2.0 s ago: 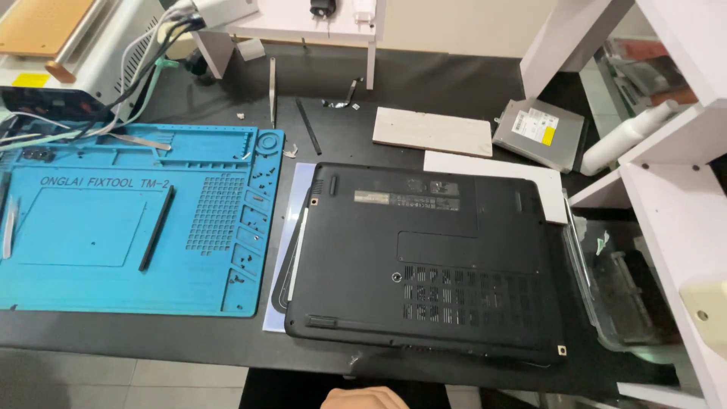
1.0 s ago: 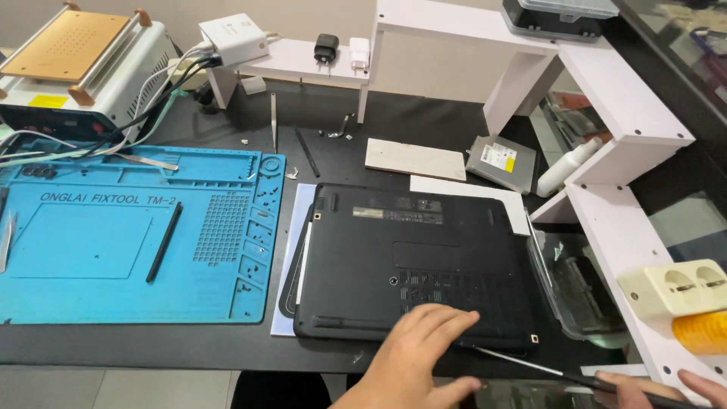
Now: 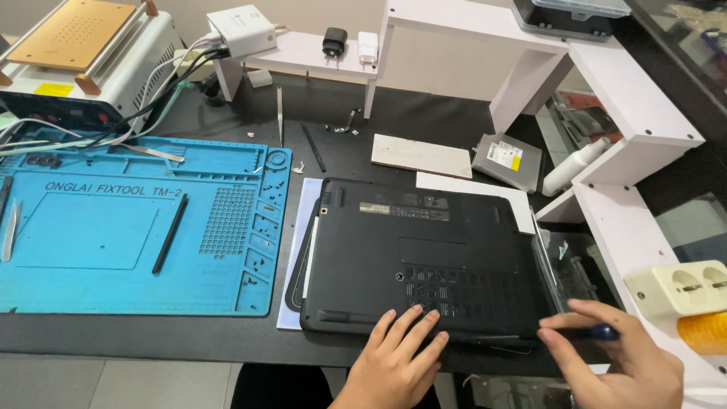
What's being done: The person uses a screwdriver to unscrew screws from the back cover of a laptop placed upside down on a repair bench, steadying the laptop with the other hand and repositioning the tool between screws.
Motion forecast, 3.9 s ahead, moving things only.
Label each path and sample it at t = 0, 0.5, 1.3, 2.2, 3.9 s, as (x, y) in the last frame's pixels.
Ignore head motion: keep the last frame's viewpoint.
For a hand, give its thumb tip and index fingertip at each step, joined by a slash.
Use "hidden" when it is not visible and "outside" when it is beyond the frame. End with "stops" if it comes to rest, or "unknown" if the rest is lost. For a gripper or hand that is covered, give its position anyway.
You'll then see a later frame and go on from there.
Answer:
blue and black screwdriver: (557, 334) (527, 327) (550, 323) (536, 322) (516, 325)
left hand: (434, 372)/(442, 337) (437, 372)/(442, 339) (536, 356)/(544, 321) (535, 340)/(528, 325) (334, 286)/(330, 285)
right hand: (551, 331)/(576, 299) (539, 328)/(545, 296) (563, 325)/(577, 299) (555, 322)/(551, 293) (529, 322)/(547, 284)

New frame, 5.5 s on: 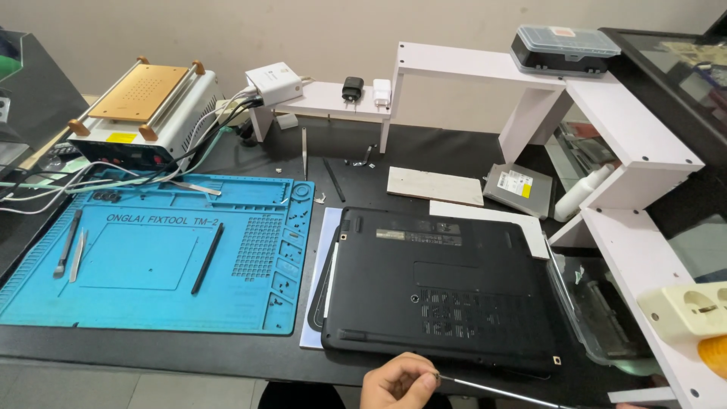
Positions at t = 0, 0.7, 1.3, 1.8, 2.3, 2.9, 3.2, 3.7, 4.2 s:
blue and black screwdriver: (545, 403) outside outside (646, 354) (627, 345) (640, 338) (638, 356) (624, 341) (629, 332)
left hand: (430, 375)/(434, 375) (473, 401)/(470, 403) outside (569, 373)/(566, 368) (564, 368)/(566, 361) (622, 352)/(618, 339) (653, 373)/(645, 346) (639, 365)/(634, 346) (630, 360)/(623, 338)

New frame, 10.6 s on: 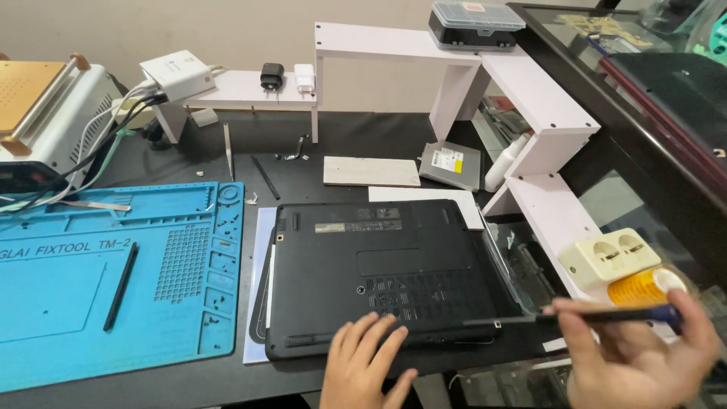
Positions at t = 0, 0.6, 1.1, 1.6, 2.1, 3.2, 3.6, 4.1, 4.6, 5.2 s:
blue and black screwdriver: (582, 317) (505, 182) (500, 188) (500, 184) (502, 188) (501, 186) (495, 188) (484, 189) (495, 185) (464, 159)
left hand: (413, 376)/(401, 327) (392, 353)/(382, 316) (392, 353)/(383, 316) (391, 351)/(382, 314) (398, 349)/(389, 310) (397, 349)/(388, 311) stops
right hand: (575, 292)/(666, 270) (504, 176)/(539, 136) (496, 178)/(529, 140) (506, 155)/(514, 136) (514, 161)/(521, 160) (507, 166)/(516, 158) (498, 171)/(508, 164) (486, 172)/(485, 163) (500, 171)/(500, 153) (461, 164)/(461, 155)

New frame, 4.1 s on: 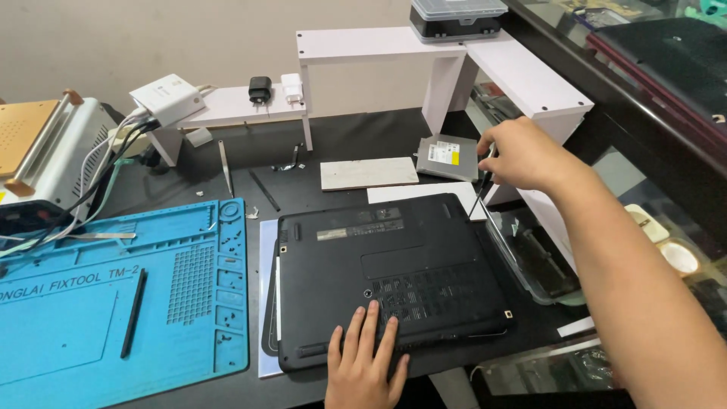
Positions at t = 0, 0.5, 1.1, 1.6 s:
blue and black screwdriver: (484, 184) (495, 179) (460, 156) (455, 204)
right hand: (484, 167)/(482, 157) (498, 164)/(496, 145) (457, 162)/(456, 153) (439, 212)/(454, 192)

